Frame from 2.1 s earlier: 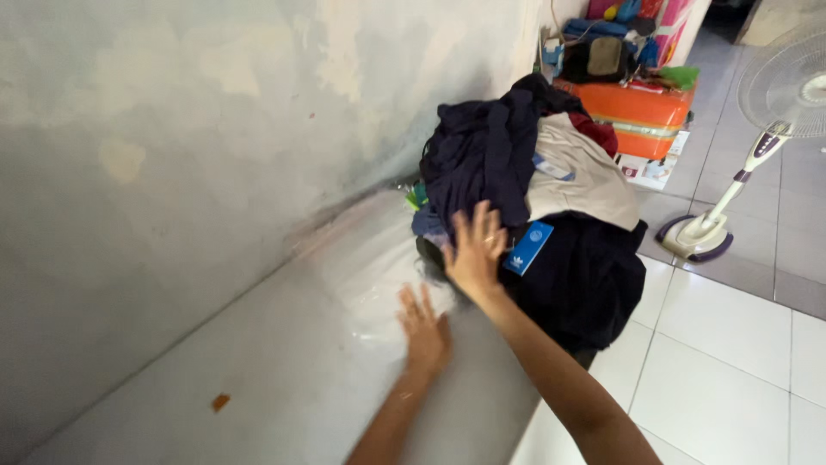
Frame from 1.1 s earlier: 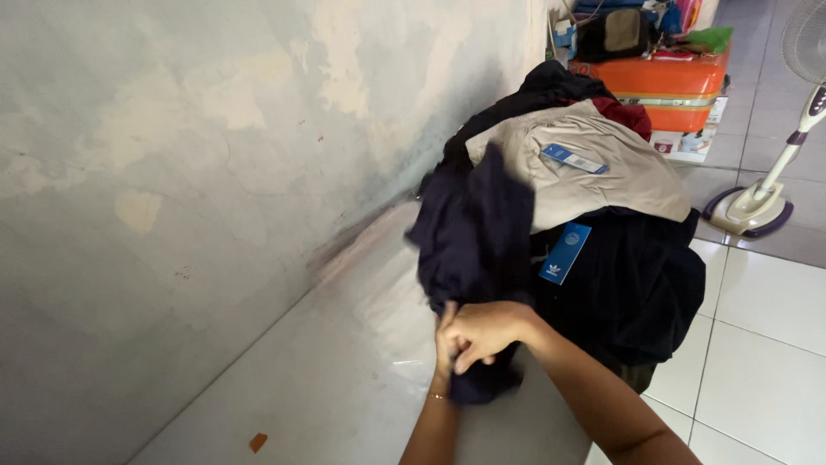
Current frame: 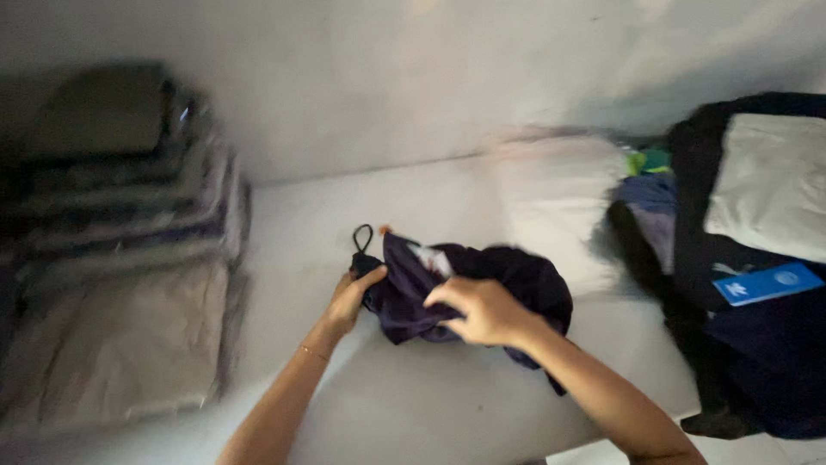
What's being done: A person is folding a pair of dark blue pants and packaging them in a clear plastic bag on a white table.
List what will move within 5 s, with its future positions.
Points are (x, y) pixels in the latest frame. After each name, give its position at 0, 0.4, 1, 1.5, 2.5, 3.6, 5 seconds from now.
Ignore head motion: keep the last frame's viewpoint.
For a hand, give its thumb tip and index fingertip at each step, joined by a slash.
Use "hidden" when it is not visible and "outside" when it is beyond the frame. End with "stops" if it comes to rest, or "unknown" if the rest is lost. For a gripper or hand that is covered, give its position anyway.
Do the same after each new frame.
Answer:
dark navy pants: (462, 294) (390, 343) (406, 362) (404, 364) (403, 352) (363, 306) (384, 378)
left hand: (399, 263)/(382, 264) (314, 285)/(300, 265) (367, 327)/(346, 314) (377, 360)/(359, 319) (307, 276)/(327, 281) (260, 265)/(270, 274) (346, 386)/(318, 343)
right hand: (439, 326)/(428, 301) (406, 365)/(389, 349) (438, 296)/(424, 268) (452, 297)/(440, 289) (437, 294)/(439, 267) (479, 237)/(483, 221) (442, 327)/(442, 262)

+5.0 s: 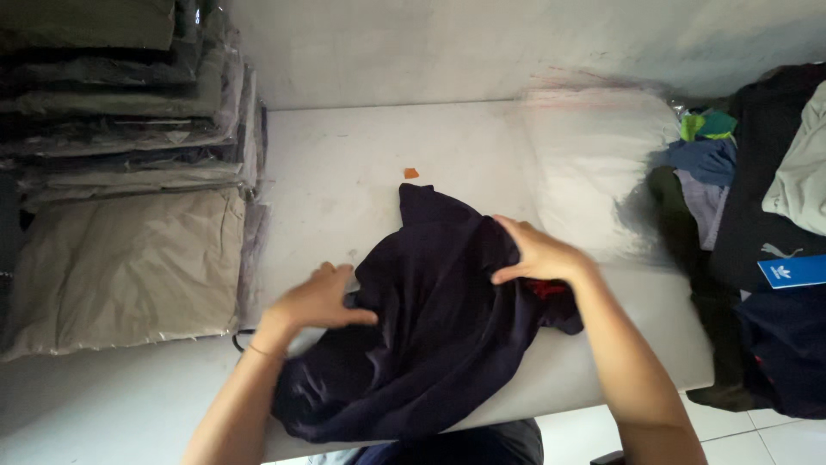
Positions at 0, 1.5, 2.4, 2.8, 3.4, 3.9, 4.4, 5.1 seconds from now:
dark navy pants: (419, 323) (442, 327) (438, 327) (462, 334) (447, 291) (433, 310) (440, 314) (434, 320)
left hand: (379, 322)/(351, 274) (364, 297)/(387, 267) (380, 290)/(378, 249) (347, 382)/(365, 342) (280, 233)/(278, 213) (338, 287)/(311, 274) (317, 344)/(322, 323) (327, 326)/(307, 313)
right hand: (485, 282)/(492, 214) (523, 327)/(496, 305) (556, 200)/(557, 201) (626, 211)/(633, 181) (648, 192)/(675, 151) (571, 255)/(579, 255) (605, 225)/(623, 208) (635, 248)/(655, 228)

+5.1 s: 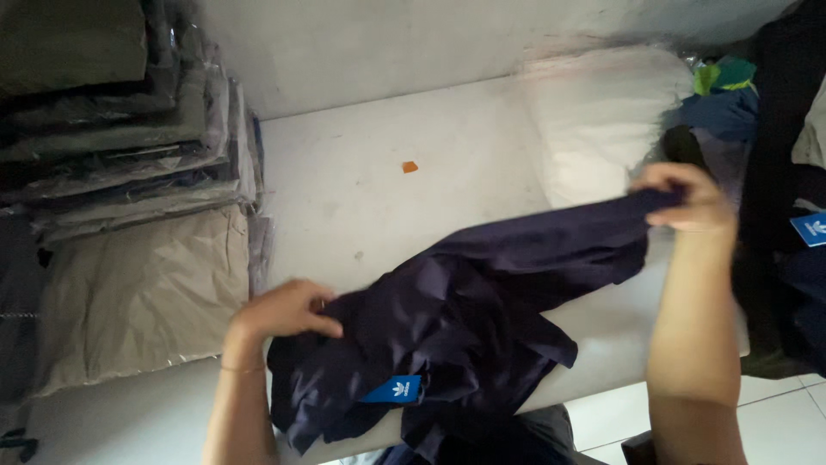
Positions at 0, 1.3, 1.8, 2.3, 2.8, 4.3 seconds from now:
dark navy pants: (445, 316) (455, 270) (455, 278) (457, 270) (457, 266) (461, 272)
left hand: (340, 333)/(319, 322) (284, 226)/(268, 236) (253, 243)/(224, 198) (315, 244)/(303, 261) (317, 251)/(302, 221) (405, 348)/(418, 288)
right hand: (651, 220)/(673, 195) (606, 153)/(613, 141) (643, 158)/(644, 129) (585, 196)/(614, 183) (610, 172)/(611, 166) (524, 381)/(504, 365)

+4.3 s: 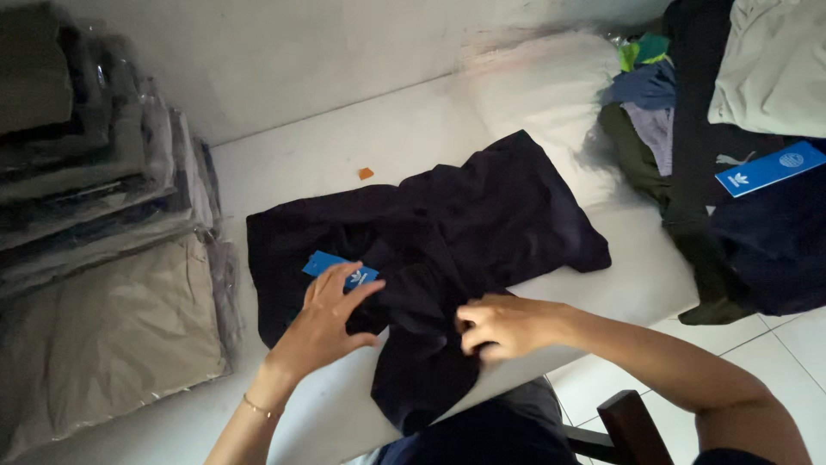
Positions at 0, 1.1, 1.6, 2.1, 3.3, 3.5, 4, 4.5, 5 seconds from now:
dark navy pants: (419, 265) (425, 255) (419, 251) (423, 258) (421, 258) (431, 255) (425, 249) (427, 255) (424, 236)
left hand: (375, 347)/(380, 286) (296, 371)/(295, 363) (331, 348)/(316, 343) (301, 382)/(300, 356) (292, 261)/(262, 293) (291, 249)/(269, 274) (269, 270)/(238, 268) (324, 337)/(276, 300) (257, 286)/(243, 235)
right hand: (493, 359)/(472, 348) (621, 209)/(626, 204) (574, 198)/(576, 192) (614, 222)/(606, 216) (531, 161)/(527, 130) (552, 166)/(536, 151) (535, 171)/(547, 139) (571, 239)/(579, 213) (589, 176)/(596, 163)

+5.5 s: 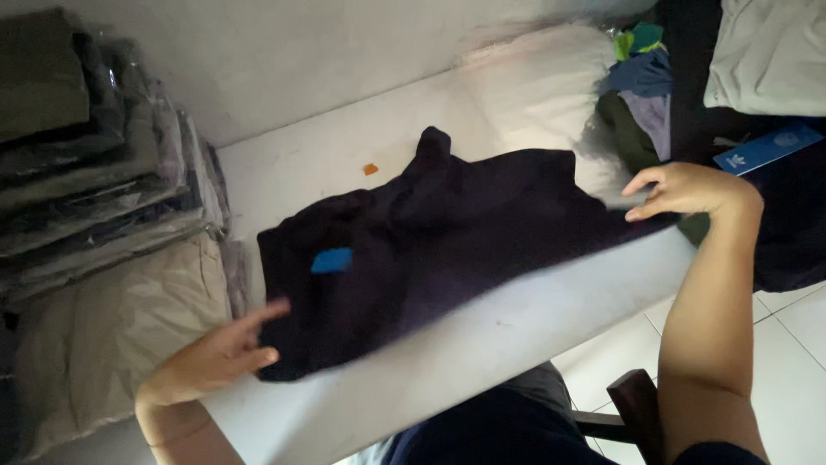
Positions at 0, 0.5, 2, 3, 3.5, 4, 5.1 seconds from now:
dark navy pants: (432, 245) (435, 261) (425, 253) (445, 261) (437, 251) (448, 246) (444, 257)
left hand: (272, 342)/(282, 299) (282, 224)/(253, 231) (246, 241)/(248, 252) (235, 234)/(239, 230) (275, 234)/(243, 232) (327, 266)/(288, 243) (347, 331)/(355, 307)
right hand: (629, 218)/(620, 199) (544, 145)/(575, 147) (503, 116)/(499, 80) (571, 208)/(577, 209) (542, 139)/(549, 123) (565, 186)/(590, 189) (560, 253)/(552, 232)

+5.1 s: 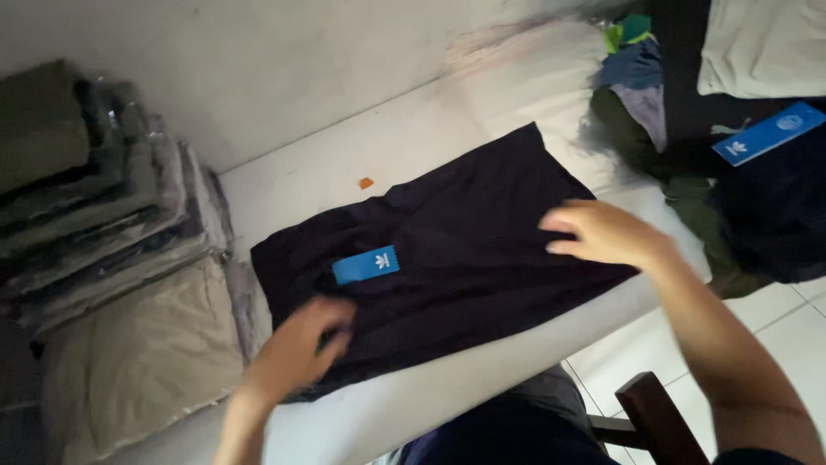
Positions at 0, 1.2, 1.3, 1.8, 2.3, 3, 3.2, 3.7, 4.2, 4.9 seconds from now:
left hand: (346, 344)/(353, 320) (334, 302)/(344, 289) (331, 295)/(339, 282) (329, 268)/(328, 272) (346, 283)/(348, 278) (343, 297)/(355, 289) (344, 287)/(344, 271) (274, 249)/(274, 236) (271, 245)/(247, 244) (352, 238)/(345, 221)
right hand: (558, 254)/(549, 232) (356, 280)/(353, 260) (354, 268)/(353, 259) (351, 252)/(344, 248) (354, 268)/(350, 265) (381, 273)/(373, 270) (373, 269)/(365, 268) (475, 149)/(484, 134) (522, 135)/(541, 125) (397, 234)/(395, 209)

